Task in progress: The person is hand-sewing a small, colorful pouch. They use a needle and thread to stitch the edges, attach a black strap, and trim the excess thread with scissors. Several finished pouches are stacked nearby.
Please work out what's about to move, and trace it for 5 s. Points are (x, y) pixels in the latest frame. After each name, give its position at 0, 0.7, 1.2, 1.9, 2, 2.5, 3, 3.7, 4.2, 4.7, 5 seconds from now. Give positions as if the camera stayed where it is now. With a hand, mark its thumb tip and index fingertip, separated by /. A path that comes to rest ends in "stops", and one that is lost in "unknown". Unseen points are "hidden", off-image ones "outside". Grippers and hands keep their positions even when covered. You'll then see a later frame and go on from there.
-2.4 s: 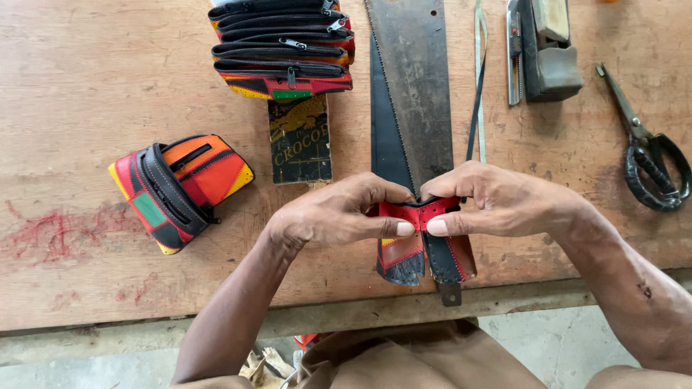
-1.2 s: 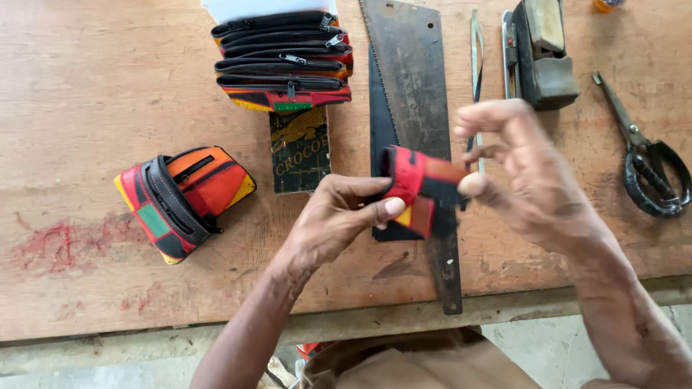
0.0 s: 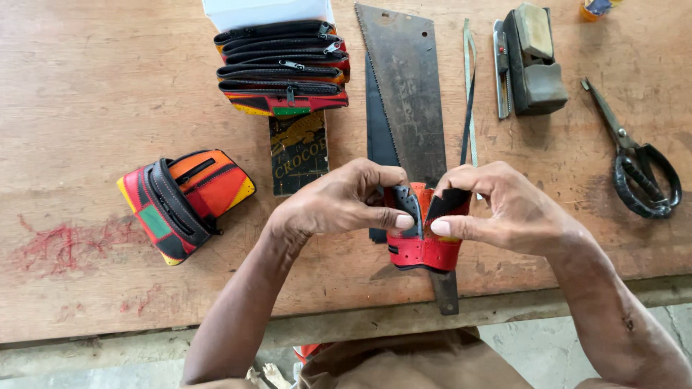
left hand: (411, 227)/(419, 214) (414, 218)/(415, 220) (415, 225)/(419, 219) (415, 217)/(414, 214) (410, 219)/(414, 216) (405, 227)/(406, 220) (409, 239)/(427, 211) (402, 248)/(416, 217) (409, 245)/(419, 232) (409, 243)/(416, 234) (412, 237)/(420, 229)
right hand: (437, 237)/(443, 221) (441, 225)/(439, 219) (438, 226)/(443, 222) (427, 225)/(430, 219) (428, 233)/(429, 218) (429, 234)/(432, 216) (433, 232)/(432, 214) (429, 234)/(429, 218) (436, 239)/(433, 231) (440, 242)/(444, 240) (439, 234)/(443, 227)

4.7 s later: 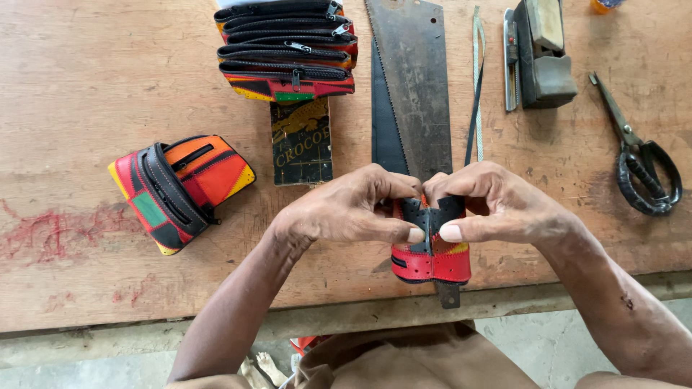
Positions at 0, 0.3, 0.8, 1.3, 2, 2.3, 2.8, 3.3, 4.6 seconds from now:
red and black patchwork leather pouch with open seams: (429, 238) (429, 232) (416, 229) (422, 244) (414, 235) (416, 250) (416, 240) (418, 240) (414, 260)
left hand: (416, 239)/(422, 229) (419, 232)/(426, 224) (408, 219)/(406, 210) (413, 248)/(414, 238) (407, 237)/(409, 226) (403, 258)/(415, 247) (403, 240)/(405, 237) (407, 236)/(407, 233) (395, 263)/(390, 258)
right hand: (447, 238)/(450, 236) (444, 229)/(448, 222) (421, 221)/(429, 224) (439, 240)/(442, 242) (432, 242)/(429, 236) (435, 255)/(442, 251) (436, 239)/(420, 227) (430, 237)/(433, 233) (423, 263)/(428, 262)

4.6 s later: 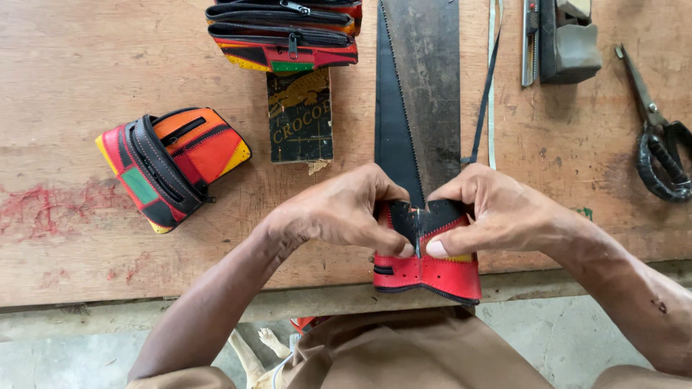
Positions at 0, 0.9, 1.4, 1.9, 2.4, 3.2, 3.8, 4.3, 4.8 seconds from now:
red and black patchwork leather pouch with open seams: (425, 247) (426, 231) (432, 216) (413, 185) (417, 194) (417, 196) stops
left hand: (404, 251)/(399, 244) (423, 232)/(430, 223) (420, 187)/(421, 195) (431, 253)/(444, 222) (393, 178)/(386, 147) (399, 168)/(400, 131) (407, 162)/(407, 128) (406, 159)/(404, 132) (405, 157)/(405, 133)
right hand: (434, 251)/(439, 249) (444, 224)/(430, 218) (455, 198)/(440, 188) (485, 122)/(469, 116) (450, 161)/(423, 152) (439, 170)/(426, 142) (426, 169)/(413, 142) (420, 169)/(417, 135) (416, 167)/(414, 135)

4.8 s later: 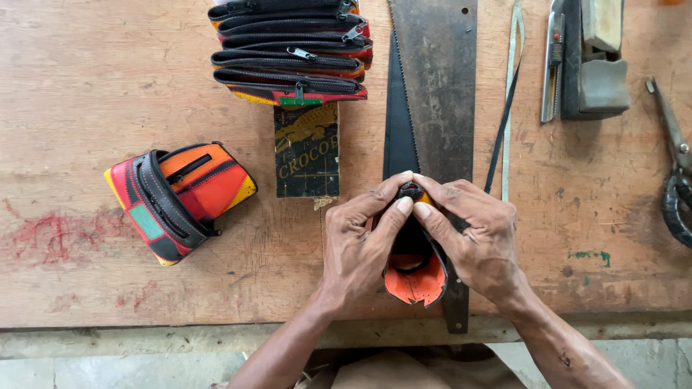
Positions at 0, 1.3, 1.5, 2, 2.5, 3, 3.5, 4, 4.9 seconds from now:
left hand: (406, 200)/(408, 173) (400, 200)/(404, 167) (400, 200)/(403, 170) (394, 215)/(396, 168) (400, 216)/(395, 167) (403, 217)/(398, 168) (397, 231)/(390, 170) (400, 232)/(389, 170) (408, 219)/(398, 173)
right hand: (418, 209)/(418, 175) (420, 203)/(420, 178) (419, 202)/(419, 177) (422, 212)/(416, 181) (424, 222)/(423, 190) (422, 223)/(422, 194) (426, 235)/(425, 195) (422, 235)/(421, 194) (429, 213)/(425, 181)

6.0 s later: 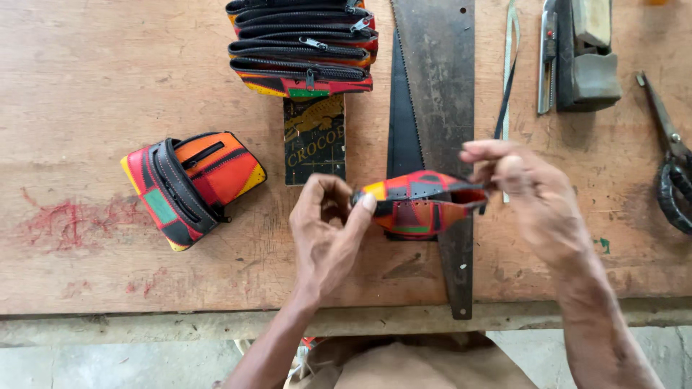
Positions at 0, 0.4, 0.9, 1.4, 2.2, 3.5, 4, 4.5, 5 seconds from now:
red and black patchwork leather pouch with open seams: (419, 203) (412, 214) (413, 215) (416, 215) (415, 217) (413, 219) stops
left hand: (367, 197)/(350, 198) (421, 244)/(395, 237) (408, 220)/(401, 200) (410, 217)/(398, 200) (417, 212)/(402, 184) (413, 203)/(410, 156) (413, 202)/(413, 153) (412, 195)/(407, 149) (411, 195)/(412, 155)
right hand: (499, 161)/(470, 147) (433, 223)/(448, 185) (433, 214)/(446, 218) (430, 220)/(449, 223) (431, 202)/(447, 205) (429, 189)/(440, 191) (424, 186)/(438, 184) stops

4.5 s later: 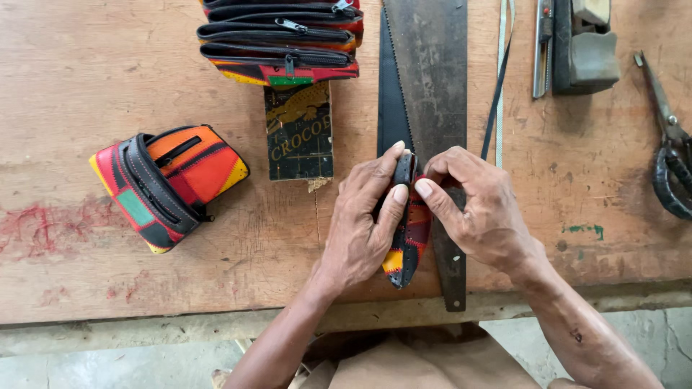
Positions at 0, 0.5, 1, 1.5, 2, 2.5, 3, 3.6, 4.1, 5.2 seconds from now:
red and black patchwork leather pouch with open seams: (404, 219) (404, 221) (404, 221) (403, 225) (410, 246) (406, 187) (407, 198) (406, 204) (394, 217) (368, 223)
left hand: (404, 193)/(398, 144) (403, 193)/(403, 151) (402, 192)/(404, 150) (404, 182)/(404, 151) (409, 208)/(416, 170) (392, 173)/(401, 126) (392, 170)/(401, 124) (392, 179)/(405, 134) (386, 192)/(403, 147) (367, 218)/(382, 179)
right hand: (420, 184)/(430, 179) (420, 186)/(431, 181) (419, 186)/(429, 180) (422, 187)/(423, 171) (427, 201)/(426, 183) (421, 172)/(431, 161) (412, 170)/(424, 157) (416, 178)/(425, 166) (403, 189)/(422, 178) (395, 209)/(390, 196)

